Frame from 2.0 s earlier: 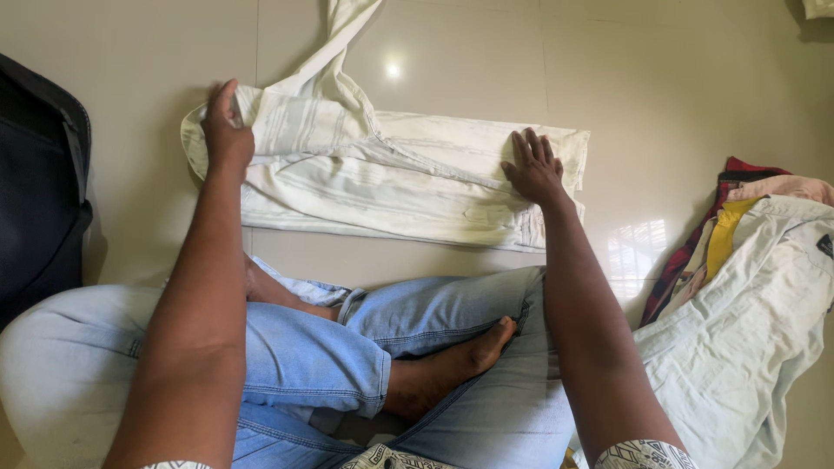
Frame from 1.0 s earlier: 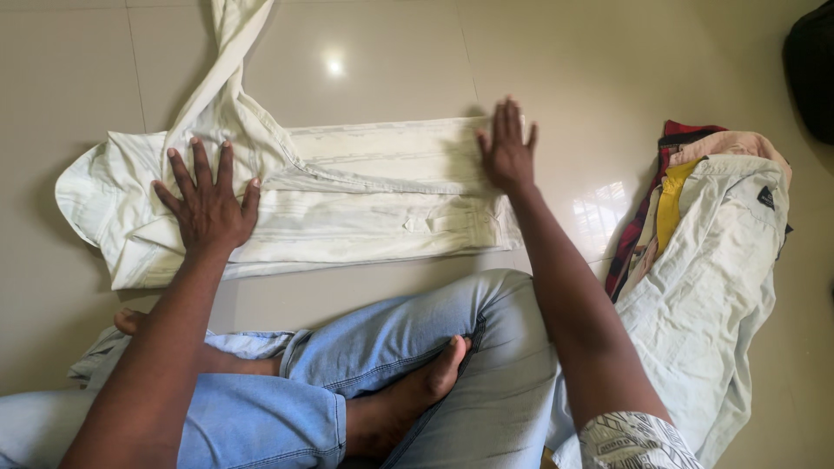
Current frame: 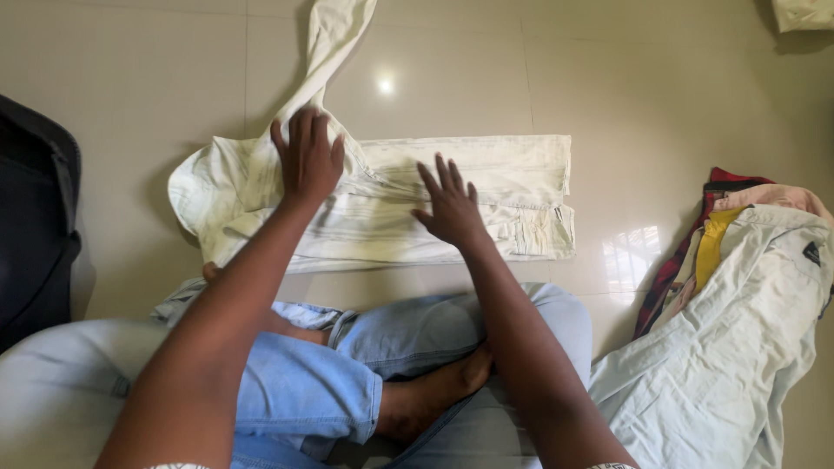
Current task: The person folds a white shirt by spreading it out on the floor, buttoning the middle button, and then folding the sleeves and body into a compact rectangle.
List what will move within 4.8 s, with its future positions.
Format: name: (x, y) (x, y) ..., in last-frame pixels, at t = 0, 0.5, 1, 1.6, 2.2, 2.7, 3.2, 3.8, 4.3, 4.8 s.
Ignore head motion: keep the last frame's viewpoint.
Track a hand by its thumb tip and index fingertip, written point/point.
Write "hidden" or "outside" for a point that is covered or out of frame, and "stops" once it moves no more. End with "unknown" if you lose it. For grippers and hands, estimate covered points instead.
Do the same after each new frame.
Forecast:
white striped collared shirt: (375, 202) (376, 194) (378, 183) (358, 208) (366, 184) (363, 179) (360, 184) (358, 192) (350, 184) (365, 176)
right hand: (412, 215)/(420, 165) (379, 157)/(393, 134) (426, 240)/(421, 214) (456, 422)/(411, 401) (520, 160)/(540, 130) (541, 141)/(554, 124) (465, 158)/(459, 151) (363, 215)/(357, 199) (500, 142)/(499, 128) (531, 138)/(539, 120)

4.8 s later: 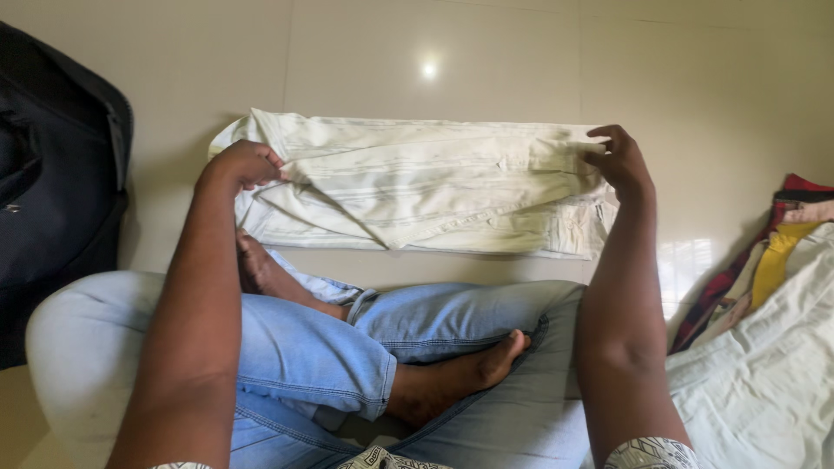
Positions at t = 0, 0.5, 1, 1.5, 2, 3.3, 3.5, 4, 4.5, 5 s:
white striped collared shirt: (414, 182) (405, 186) (414, 179) (416, 175) (411, 176) (374, 177) (375, 179) (373, 183) (368, 179) (392, 181)
left hand: (282, 179)/(277, 170) (308, 150)/(307, 132) (340, 158)/(313, 128) (404, 183)/(388, 147) (400, 182)/(383, 148) (408, 160)/(441, 167) (431, 175)/(445, 179) (418, 178)/(431, 177) (395, 173)/(385, 156) (434, 188)/(418, 155)
right hand: (581, 155)/(590, 138) (567, 142)/(572, 128) (501, 153)/(517, 123) (617, 167)/(638, 181) (581, 176)/(598, 168) (468, 173)/(483, 147) (468, 173)/(479, 149) (476, 171)/(485, 145) (460, 177)/(470, 150) (507, 172)/(513, 178)

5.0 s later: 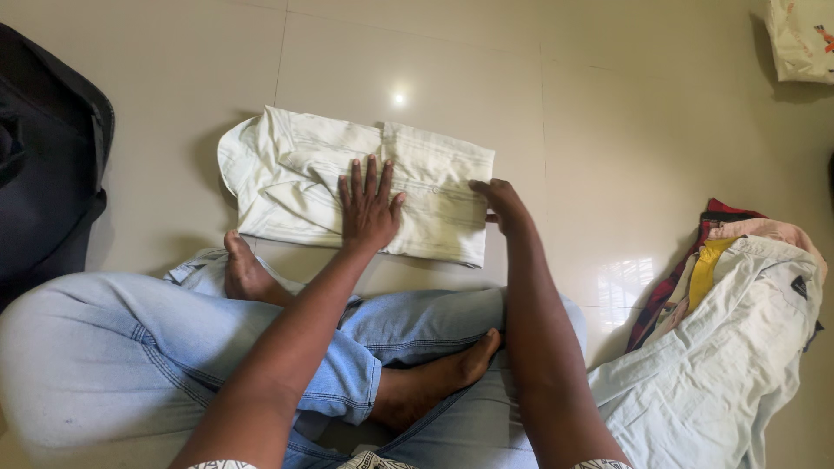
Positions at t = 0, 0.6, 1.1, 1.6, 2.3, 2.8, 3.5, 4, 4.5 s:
white striped collared shirt: (358, 185) (406, 193) (395, 180) (392, 187) (395, 156) (373, 185) (384, 197) (385, 194) (386, 203)
left hand: (401, 194)/(386, 161) (380, 169)/(406, 163) (359, 159)/(383, 155) (331, 193)/(325, 173) (324, 135)/(371, 139) (331, 148)/(326, 147) (334, 172)/(322, 177) (330, 218)/(310, 211) (324, 224)/(309, 216)
right hand: (471, 183)/(475, 188) (458, 146)/(457, 146) (401, 196)/(404, 166) (445, 173)/(467, 172) (391, 237)/(365, 205) (419, 213)/(435, 192) (443, 174)/(450, 172) (434, 233)/(451, 224) (439, 233)/(450, 229)

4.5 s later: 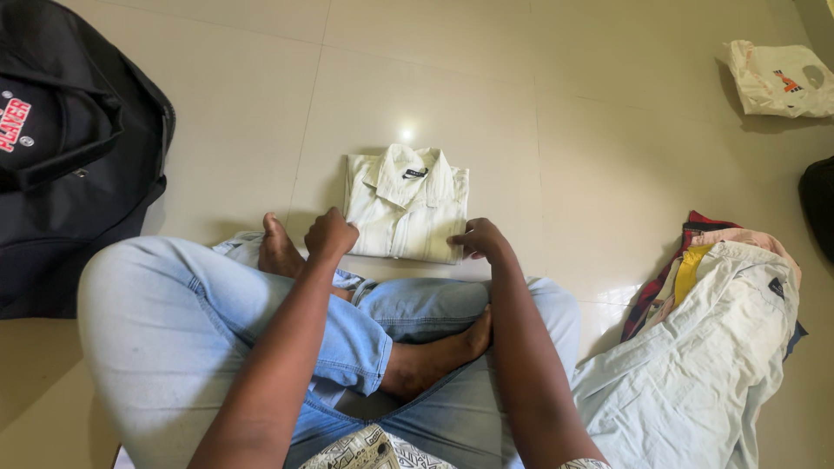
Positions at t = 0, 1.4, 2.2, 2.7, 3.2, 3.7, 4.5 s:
left hand: (352, 223)/(339, 217) (350, 167)/(349, 165) (354, 177)/(336, 161) (368, 163)/(355, 161) (375, 160)/(377, 147) (391, 165)/(392, 139) (387, 148)/(386, 138)
right hand: (454, 236)/(464, 234) (461, 179)/(459, 184) (451, 191)/(460, 183) (462, 183)/(465, 174) (430, 174)/(436, 151) (436, 168)/(444, 159) (432, 160)/(443, 149)

